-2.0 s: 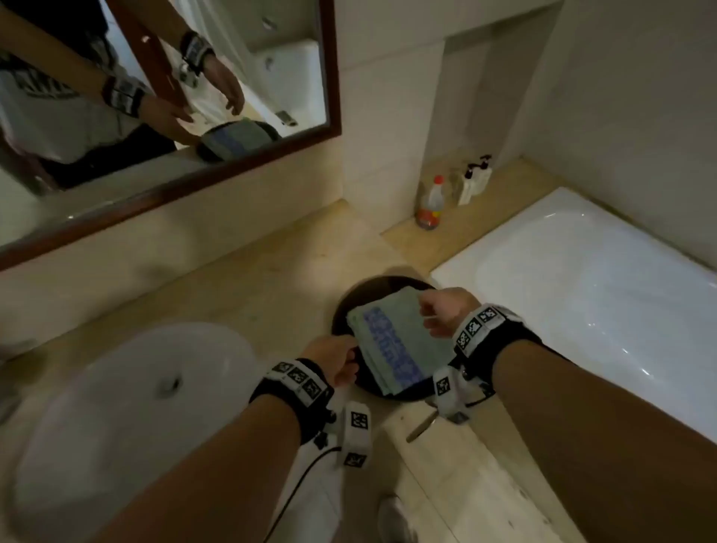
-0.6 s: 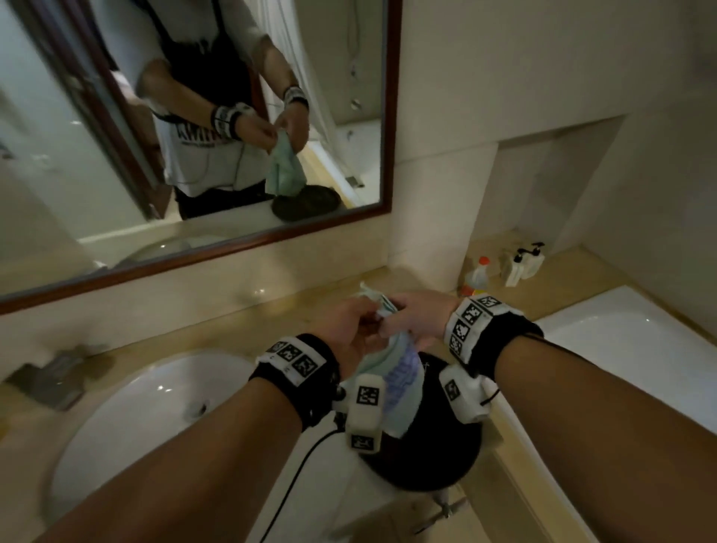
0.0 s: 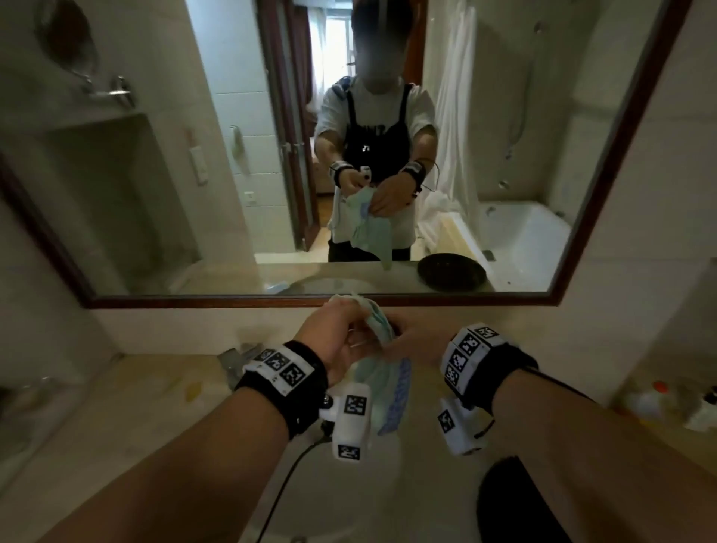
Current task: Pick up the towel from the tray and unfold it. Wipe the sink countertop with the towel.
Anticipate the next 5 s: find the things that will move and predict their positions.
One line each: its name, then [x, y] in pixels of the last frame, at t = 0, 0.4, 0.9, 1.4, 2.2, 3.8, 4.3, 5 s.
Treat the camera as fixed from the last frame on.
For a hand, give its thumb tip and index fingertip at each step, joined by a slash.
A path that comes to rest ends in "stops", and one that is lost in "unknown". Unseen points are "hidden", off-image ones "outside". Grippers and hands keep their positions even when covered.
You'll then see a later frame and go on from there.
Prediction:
light green towel with blue stripe: [383, 369] [299, 390] [263, 409] [218, 420] [90, 409] [134, 412] [129, 389] [143, 376]
left hand: [366, 318]/[376, 313] [287, 338]/[292, 329] [250, 363]/[259, 359] [186, 404]/[200, 396] [65, 466]/[62, 480] [85, 386]/[92, 382] [112, 384]/[88, 370] [114, 351]/[125, 359]
right hand: [376, 357]/[354, 330] [295, 334]/[293, 344] [276, 352]/[266, 354] [213, 368]/[232, 371] [89, 321]/[74, 330] [160, 386]/[162, 380] [165, 380]/[158, 384] [165, 358]/[167, 353]

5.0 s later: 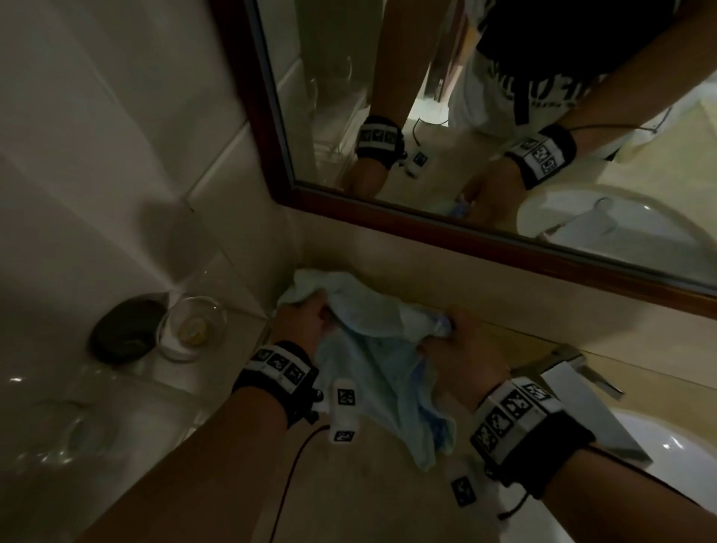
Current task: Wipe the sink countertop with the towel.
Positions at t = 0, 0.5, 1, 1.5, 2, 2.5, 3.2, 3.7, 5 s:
light green towel with blue stripe: [379, 353] [387, 316] [396, 328] [364, 335] [364, 338] [359, 333] [391, 408] [362, 383] [352, 327]
left hand: [320, 285]/[329, 296] [365, 237]/[369, 238] [404, 275]/[404, 275] [333, 286]/[331, 297] [357, 310]/[328, 274] [373, 324]/[332, 277] [449, 448]/[406, 369] [389, 413]/[356, 327] [368, 332]/[316, 275]
right hand: [425, 338]/[432, 332] [420, 298]/[424, 291] [423, 320]/[420, 288] [423, 337]/[424, 311] [437, 331]/[446, 303] [380, 344]/[371, 308] [429, 417]/[424, 395] [400, 390]/[396, 372] [367, 339]/[369, 299]

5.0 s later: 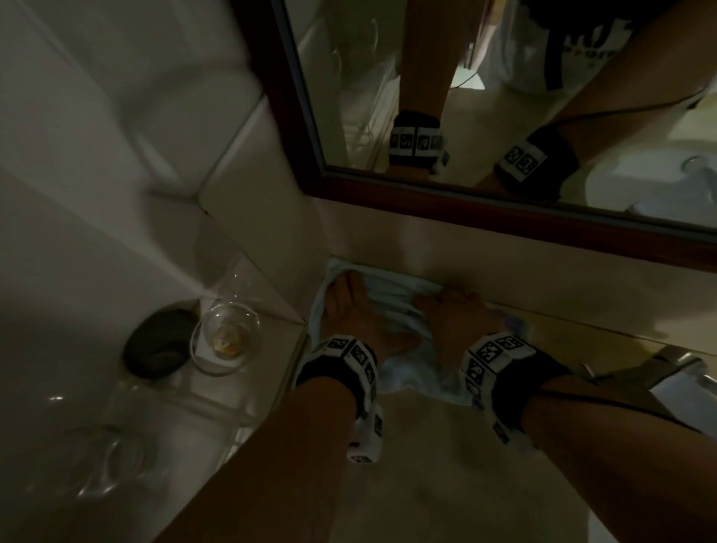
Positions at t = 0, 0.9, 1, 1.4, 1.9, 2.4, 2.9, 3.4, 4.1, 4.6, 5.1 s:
light green towel with blue stripe: [398, 330] [399, 332] [400, 333] [440, 337] [467, 381] [455, 381] [506, 353] [511, 379] [507, 284] [508, 276] [480, 298]
left hand: [416, 335]/[352, 273] [403, 309]/[345, 268] [407, 305]/[345, 269] [466, 335]/[406, 281] [508, 403]/[488, 338] [426, 363]/[424, 349] [517, 320]/[476, 325] [505, 370]/[491, 387] [478, 282]/[470, 288] [488, 256]/[501, 249] [459, 289]/[458, 281]
right hand: [416, 345]/[415, 298] [424, 342]/[410, 303] [427, 342]/[411, 304] [493, 345]/[491, 319] [517, 391]/[521, 368] [505, 384]/[511, 360] [550, 354]/[550, 348] [523, 354]/[535, 380] [570, 293]/[593, 265] [559, 294]/[527, 281] [514, 302]/[488, 301]

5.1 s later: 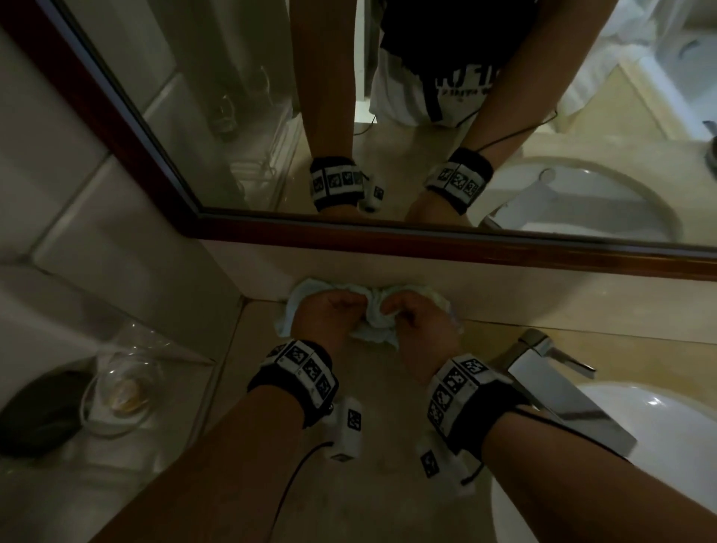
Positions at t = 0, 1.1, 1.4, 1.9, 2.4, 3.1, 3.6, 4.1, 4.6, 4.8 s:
light green towel with blue stripe: [375, 311] [366, 339] [322, 350] [386, 335] [372, 364] [384, 405] [412, 314] [481, 321] [550, 334] [544, 333]
left hand: [358, 305]/[358, 298] [333, 340]/[319, 315] [284, 339]/[272, 338] [367, 336]/[357, 322] [360, 384]/[360, 366] [371, 399]/[357, 402] [431, 326]/[422, 336] [471, 333]/[466, 332] [508, 330]/[503, 341] [512, 317]/[507, 333]
right hand: [399, 311]/[380, 314] [379, 356]/[394, 320] [340, 367]/[338, 316] [406, 347]/[427, 314] [392, 386]/[399, 351] [422, 421]/[414, 380] [443, 332]/[440, 307] [547, 329]/[512, 307] [606, 334]/[577, 319] [594, 342]/[570, 319]

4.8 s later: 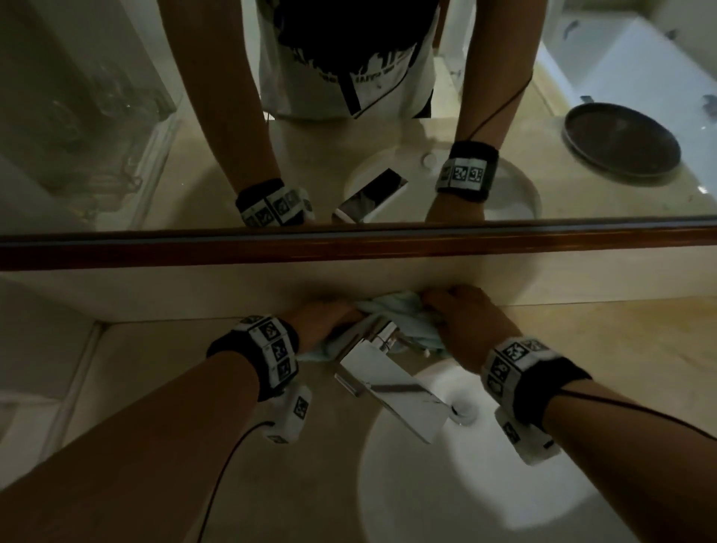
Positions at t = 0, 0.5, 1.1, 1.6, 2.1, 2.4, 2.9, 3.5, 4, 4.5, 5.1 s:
light green towel with blue stripe: [398, 317] [390, 320] [423, 325] [439, 327] [468, 304] [351, 307] [336, 315] [483, 303] [439, 323] [429, 334] [535, 325]
left hand: [364, 306]/[368, 321] [353, 303]/[378, 316] [322, 313]/[342, 325] [333, 294]/[345, 314] [449, 307]/[429, 320] [345, 309]/[330, 330] [340, 301]/[333, 324] [459, 320]/[458, 304] [398, 295]/[394, 312] [406, 291]/[391, 318] [451, 310]/[440, 328]
right hand: [438, 320]/[422, 300] [431, 340]/[404, 318] [458, 334]/[459, 322] [485, 327]/[477, 316] [500, 290]/[501, 264] [353, 290]/[337, 263] [346, 286]/[329, 269] [534, 312]/[518, 290] [430, 337]/[427, 326] [424, 376]/[427, 381] [554, 344]/[544, 324]

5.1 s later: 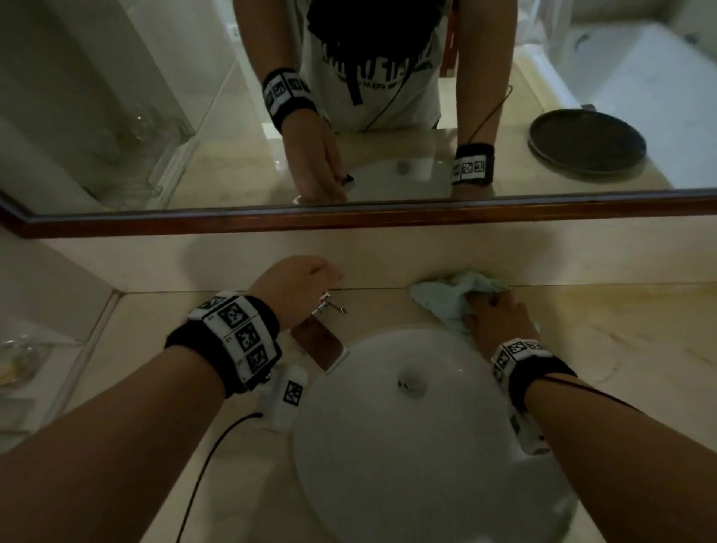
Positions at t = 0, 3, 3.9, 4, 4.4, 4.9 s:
light green towel with blue stripe: [459, 299] [528, 245] [439, 302] [430, 296] [454, 300] [529, 302]
left hand: [338, 264]/[339, 282] [525, 222]/[526, 235] [414, 285]/[370, 278] [415, 297]/[400, 292] [455, 303]/[440, 292] [546, 313]/[534, 288]
right hand: [471, 314]/[470, 300] [542, 249]/[551, 253] [465, 298]/[468, 298] [450, 308]/[449, 283] [476, 320]/[458, 295] [570, 307]/[551, 290]

